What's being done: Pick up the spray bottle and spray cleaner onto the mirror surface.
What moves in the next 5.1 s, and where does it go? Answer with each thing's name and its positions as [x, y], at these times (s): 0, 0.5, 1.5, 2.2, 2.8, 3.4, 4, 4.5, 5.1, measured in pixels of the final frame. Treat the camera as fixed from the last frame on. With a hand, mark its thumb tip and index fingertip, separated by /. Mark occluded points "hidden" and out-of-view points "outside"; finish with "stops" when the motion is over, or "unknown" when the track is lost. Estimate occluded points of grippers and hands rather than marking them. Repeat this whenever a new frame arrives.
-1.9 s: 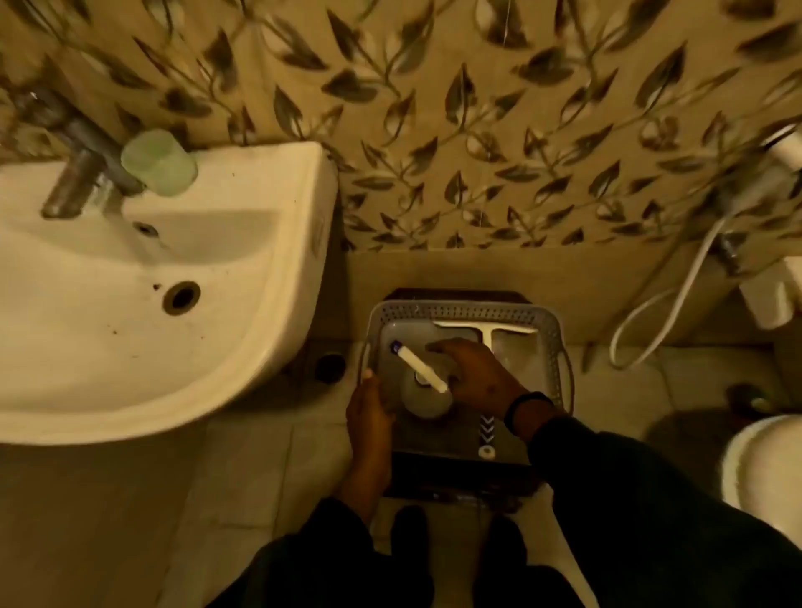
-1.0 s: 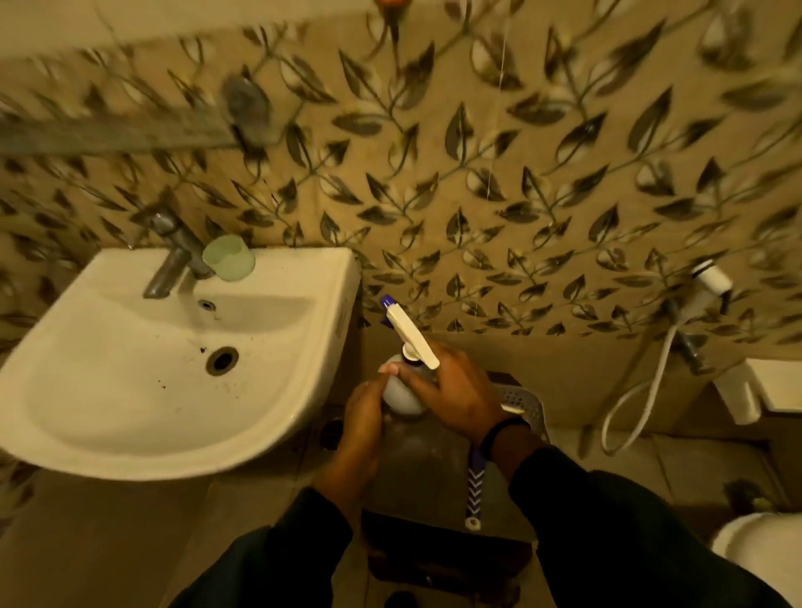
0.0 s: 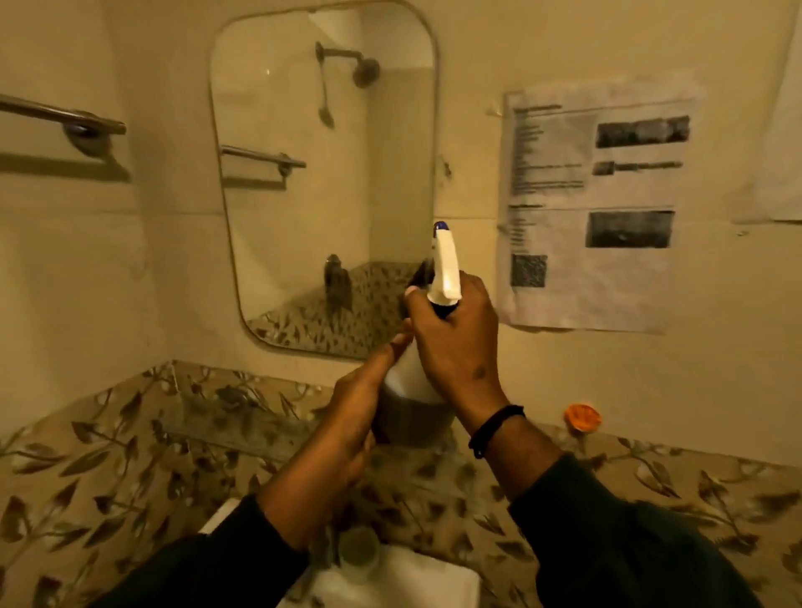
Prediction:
white spray bottle with blue nozzle: [422, 361] [238, 270] [252, 213] [253, 204] [299, 201] [355, 201] [359, 212] [319, 218] [284, 227]
left hand: [403, 341]/[410, 358] [226, 252]/[265, 274] [220, 176]/[204, 115] [221, 186]/[209, 118] stops
right hand: [406, 288]/[422, 283] [218, 175]/[212, 175] [224, 102]/[242, 118] [222, 88]/[239, 114] [271, 83]/[286, 112] [340, 71]/[353, 103] [338, 88]/[352, 127] [298, 100]/[310, 133] [251, 112]/[271, 145]

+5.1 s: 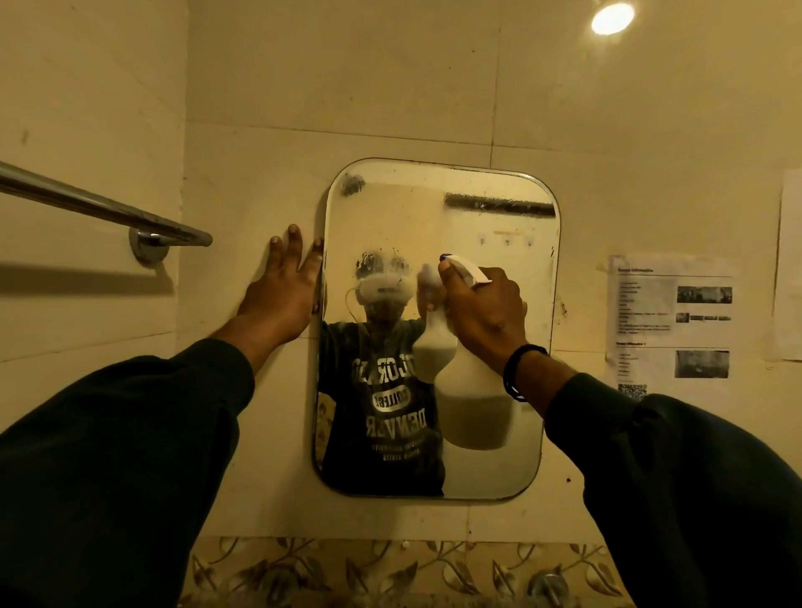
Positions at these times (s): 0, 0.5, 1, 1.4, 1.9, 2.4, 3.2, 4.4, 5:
white spray bottle with blue nozzle: [474, 370] [440, 376] [426, 397] [447, 411] [490, 418] [523, 422] [573, 428] [524, 453] [450, 457]
right hand: [446, 255]/[451, 283] [406, 261]/[406, 285] [388, 286]/[395, 316] [408, 299]/[414, 326] [453, 310]/[451, 332] [501, 317]/[499, 336] [557, 321]/[561, 347] [489, 348]/[488, 363] [405, 349]/[411, 345]

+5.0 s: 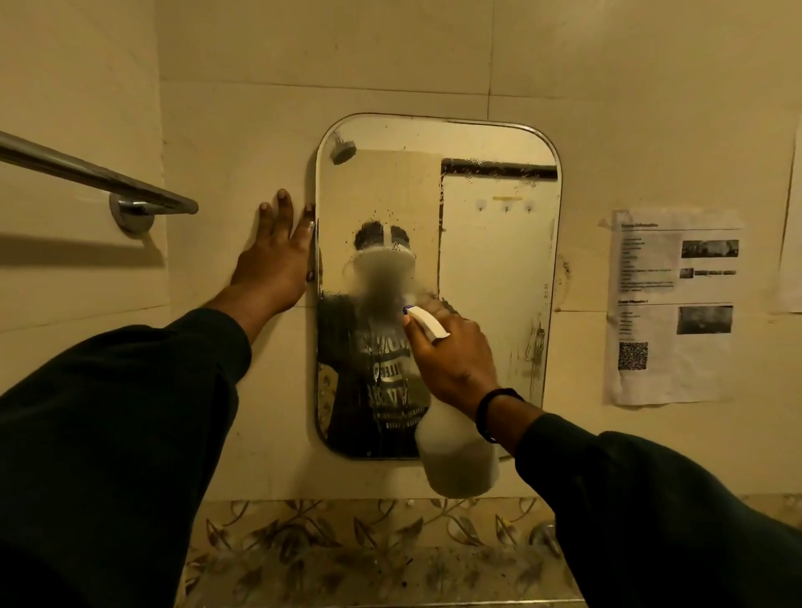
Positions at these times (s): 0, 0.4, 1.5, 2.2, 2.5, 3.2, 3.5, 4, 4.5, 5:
white spray bottle with blue nozzle: [451, 417] [420, 441] [466, 465] [509, 463] [524, 465] [556, 460] [541, 451] [532, 473] [475, 493] [437, 530]
right hand: [402, 313]/[409, 309] [375, 334]/[380, 353] [434, 356]/[432, 385] [491, 353]/[489, 376] [511, 349]/[508, 377] [546, 347]/[535, 376] [538, 341]/[526, 370] [511, 356]/[507, 377] [442, 375]/[438, 412] [380, 405]/[393, 446]

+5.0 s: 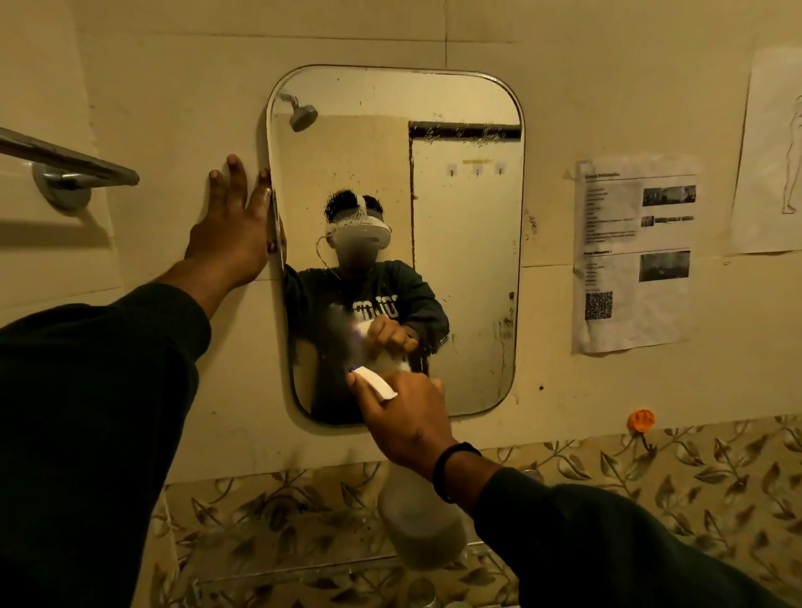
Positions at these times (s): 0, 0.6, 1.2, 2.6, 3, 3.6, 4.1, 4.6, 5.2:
white spray bottle with blue nozzle: [416, 483] [401, 507] [426, 502] [493, 489] [524, 484] [546, 486] [538, 504] [511, 519] [449, 533]
right hand: [352, 370]/[370, 410] [344, 391]/[368, 436] [381, 383]/[394, 424] [457, 368]/[466, 401] [487, 358]/[492, 397] [514, 364]/[520, 396] [501, 378]/[508, 419] [466, 400]/[472, 437] [395, 408]/[405, 444]

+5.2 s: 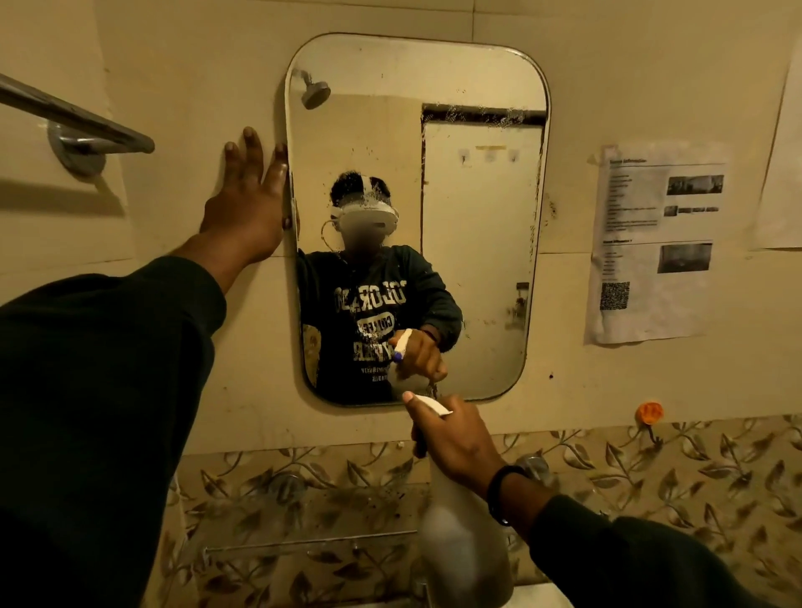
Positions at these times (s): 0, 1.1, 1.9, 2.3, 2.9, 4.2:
white spray bottle with blue nozzle: [457, 514] [411, 373] [407, 300] [398, 277] [398, 266] [485, 294]
left hand: [279, 221]/[277, 147] [277, 216]/[276, 144] [273, 213]/[275, 137] [272, 216]/[274, 136] [275, 218]/[275, 136] [284, 191]/[257, 134]
right hand: [408, 389]/[415, 426] [389, 267]/[384, 285] [381, 177]/[386, 211] [381, 153]/[389, 186] [378, 140]/[385, 171] [468, 169]/[462, 212]

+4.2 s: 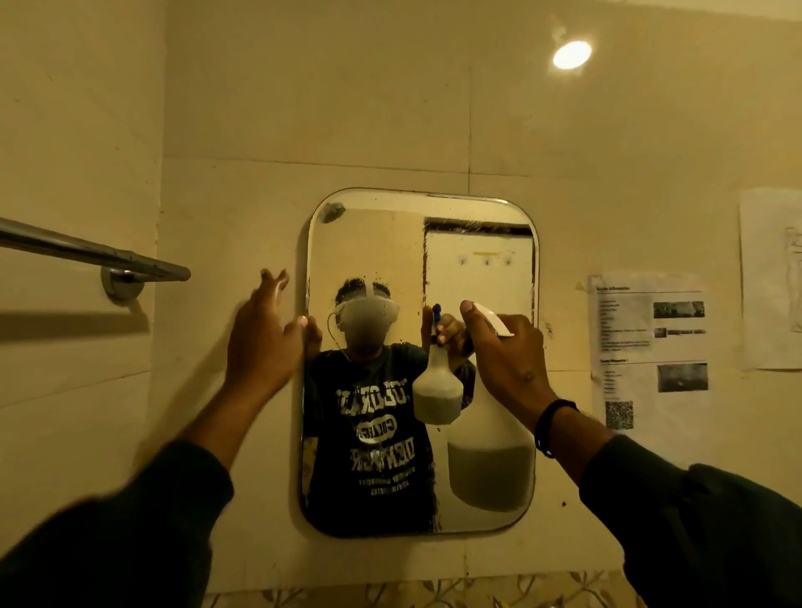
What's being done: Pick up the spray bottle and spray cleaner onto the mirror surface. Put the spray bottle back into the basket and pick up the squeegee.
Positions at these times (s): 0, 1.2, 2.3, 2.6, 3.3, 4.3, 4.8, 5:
white spray bottle with blue nozzle: [489, 422] [685, 507] outside outside outside outside stops
left hand: [299, 315]/[281, 267] [596, 485]/[630, 486] outside outside outside outside outside outside
right hand: [468, 304]/[464, 341] [639, 333]/[606, 373] outside unknown

